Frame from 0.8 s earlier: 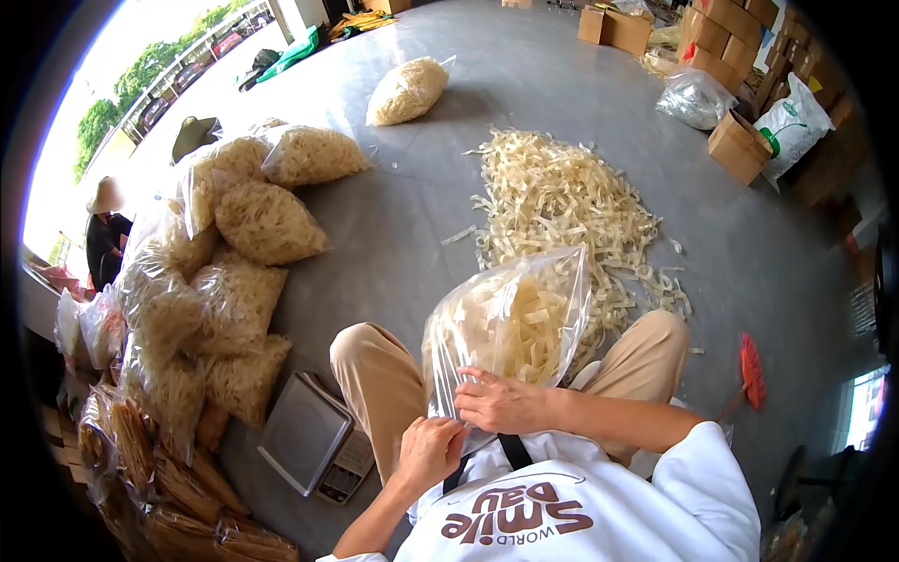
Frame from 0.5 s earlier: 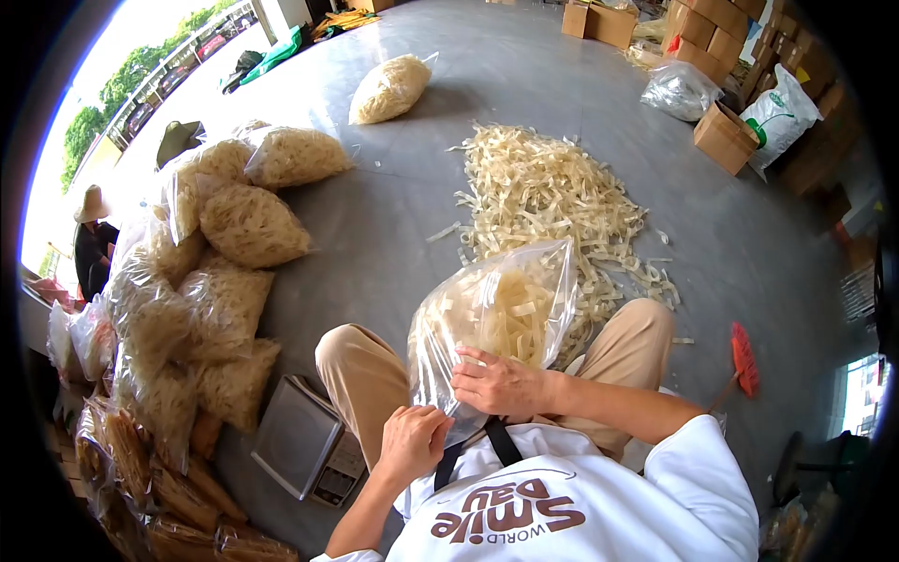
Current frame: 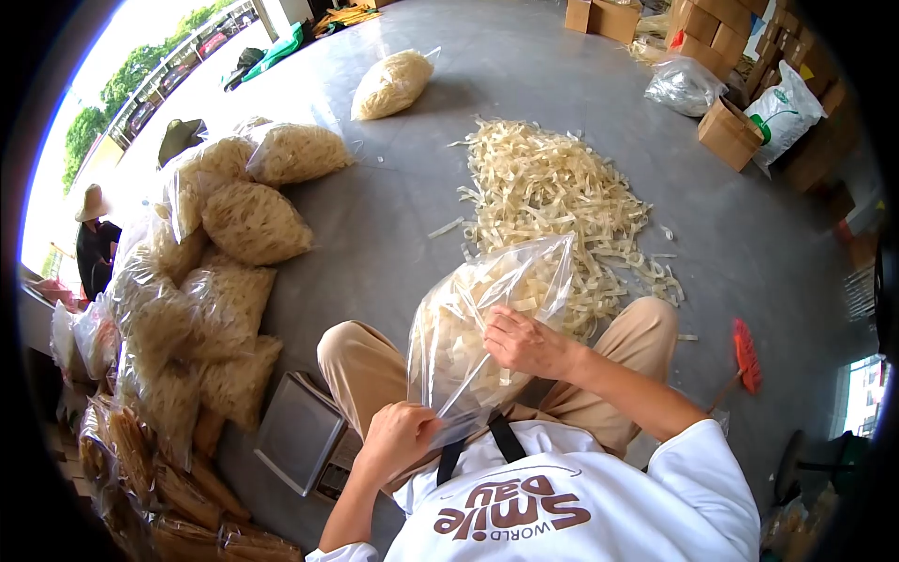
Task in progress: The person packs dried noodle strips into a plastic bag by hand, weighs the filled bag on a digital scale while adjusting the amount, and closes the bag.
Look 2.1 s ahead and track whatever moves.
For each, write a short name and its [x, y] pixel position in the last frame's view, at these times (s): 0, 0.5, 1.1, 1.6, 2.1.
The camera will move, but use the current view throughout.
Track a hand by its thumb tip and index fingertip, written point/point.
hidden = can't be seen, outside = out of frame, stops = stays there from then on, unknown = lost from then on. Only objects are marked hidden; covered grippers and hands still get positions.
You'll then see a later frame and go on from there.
left hand: [435, 428]/[426, 429] [479, 373]/[472, 379] [475, 383]/[468, 387] [468, 382]/[461, 387] [433, 367]/[400, 360]
right hand: [502, 345]/[498, 342] [501, 350]/[498, 343] [571, 259]/[570, 256] [592, 258]/[591, 239] [566, 278]/[555, 278]

